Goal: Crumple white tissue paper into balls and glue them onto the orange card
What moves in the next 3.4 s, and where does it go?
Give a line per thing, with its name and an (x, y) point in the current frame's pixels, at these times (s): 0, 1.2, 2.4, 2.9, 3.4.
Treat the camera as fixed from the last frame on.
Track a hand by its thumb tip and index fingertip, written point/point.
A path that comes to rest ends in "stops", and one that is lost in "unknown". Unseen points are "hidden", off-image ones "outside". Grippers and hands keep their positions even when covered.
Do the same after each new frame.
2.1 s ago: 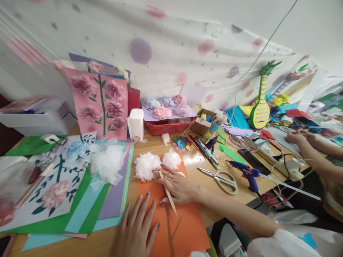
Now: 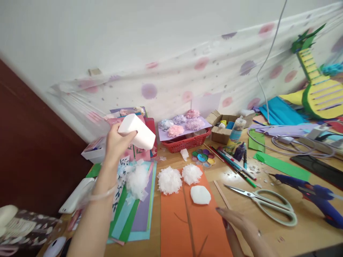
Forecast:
white tissue paper roll: (138, 132) outside outside outside (218, 240)
left hand: (136, 132)/(128, 124) (159, 242)/outside (146, 246)/outside (144, 243)/outside (124, 228)/(124, 251)
right hand: (222, 221)/(214, 205) outside/(177, 220) outside/(175, 217) (189, 250)/(175, 237) (222, 230)/(199, 215)

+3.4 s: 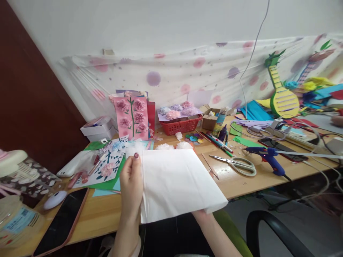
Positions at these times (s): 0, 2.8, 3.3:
white tissue paper roll: (204, 181) (199, 194) (210, 184)
white tissue sheet: (165, 186) hidden (158, 203)
white tissue sheet: hidden (170, 192) (149, 182)
left hand: (139, 155)/(137, 172) (149, 168)/(145, 185) (135, 168)/(134, 169)
right hand: (207, 172)/(190, 168) (199, 175)/(189, 174) (219, 167)/(197, 174)

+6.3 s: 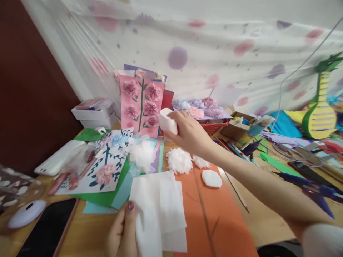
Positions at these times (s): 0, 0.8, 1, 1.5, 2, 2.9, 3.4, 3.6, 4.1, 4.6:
white tissue sheet: (176, 241) (176, 241) (176, 241) (176, 241) (176, 241) (144, 219) outside outside (211, 247) (197, 221)
white tissue sheet: (169, 203) (169, 203) (169, 203) (169, 203) (164, 203) (126, 200) (160, 219) (171, 226) (166, 216) hidden
white tissue sheet: (147, 218) (213, 217) (223, 210) (220, 235) (216, 228) stops
left hand: (130, 200)/(137, 201) (185, 205)/(182, 219) (174, 207)/(171, 214) (154, 190)/(154, 187) (140, 200)/(132, 207) (115, 198)/(105, 198) unknown
right hand: (165, 131)/(166, 121) (225, 198)/(215, 202) (236, 195)/(224, 194) (216, 208)/(233, 223) (220, 214)/(218, 199) (182, 201)/(183, 206) (184, 225)/(187, 234) (195, 224)/(198, 235) (214, 216)/(215, 228) (205, 216)/(205, 222)

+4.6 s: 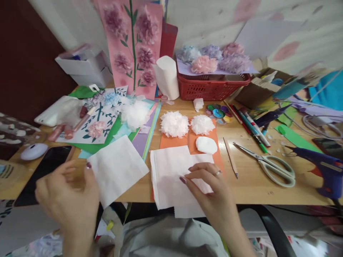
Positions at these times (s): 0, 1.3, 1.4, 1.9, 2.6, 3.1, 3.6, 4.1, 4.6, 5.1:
white tissue sheet: (171, 176) (176, 175) (176, 176) (166, 184) (168, 181) (171, 170) (175, 169) (184, 171) (186, 183) (178, 189)
right hand: (186, 175)/(185, 180) (185, 156)/(180, 150) (182, 155)/(180, 158) (173, 183)/(165, 174) (174, 199)/(169, 179) (177, 187)/(169, 192) (173, 167)/(178, 163) (189, 172)/(192, 174) (195, 190)/(186, 171) (187, 196)/(187, 176)

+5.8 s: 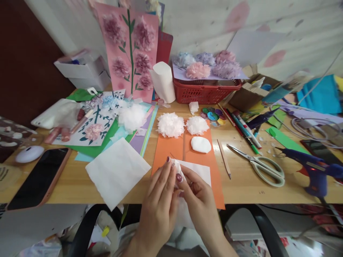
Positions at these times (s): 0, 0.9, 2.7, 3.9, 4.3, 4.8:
white tissue sheet: (176, 173) (225, 166) (157, 196) hidden hidden hidden
white tissue sheet: (117, 171) (127, 173) (140, 198) (167, 190) (164, 185) (177, 177)
left hand: (176, 191)/(179, 167) (100, 167)/(96, 171) (132, 172)/(139, 180) (152, 171)/(148, 159) (159, 175)/(147, 168) (171, 179)/(167, 166)
right hand: (176, 175)/(170, 165) (222, 165)/(228, 163) (157, 222)/(148, 219) (182, 195)/(173, 175) (172, 190)/(167, 177) (174, 183)/(178, 170)

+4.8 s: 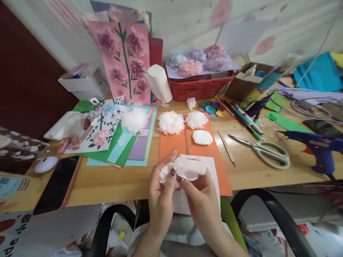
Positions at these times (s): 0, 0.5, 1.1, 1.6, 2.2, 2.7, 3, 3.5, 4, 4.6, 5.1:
white tissue sheet: (183, 170) (182, 175) (176, 171) (178, 187) (189, 182) (193, 178) (192, 178) (194, 178) (196, 178) hidden hidden
white tissue sheet: (196, 186) (196, 186) (196, 186) (196, 186) (196, 186) (196, 186) (196, 186) (200, 176) (200, 168) (208, 162) (210, 167)
left hand: (176, 170)/(172, 159) (175, 171)/(170, 167) (173, 170)/(173, 157) (177, 170)/(184, 166) (186, 178)/(193, 172) (182, 202)/(181, 189) (164, 196)/(180, 195) (192, 178)/(197, 181) (183, 171)/(176, 159) (190, 171)/(191, 180) (188, 181)/(195, 173)
right hand: (180, 173)/(182, 161) (188, 174)/(184, 171) (187, 194)/(176, 183) (178, 187)/(182, 184) (188, 183)/(186, 182) (202, 184)/(194, 185) (202, 199)/(192, 186) (206, 201)/(203, 204) (203, 190)/(195, 177) (199, 187)/(191, 178) (211, 178)/(201, 171)

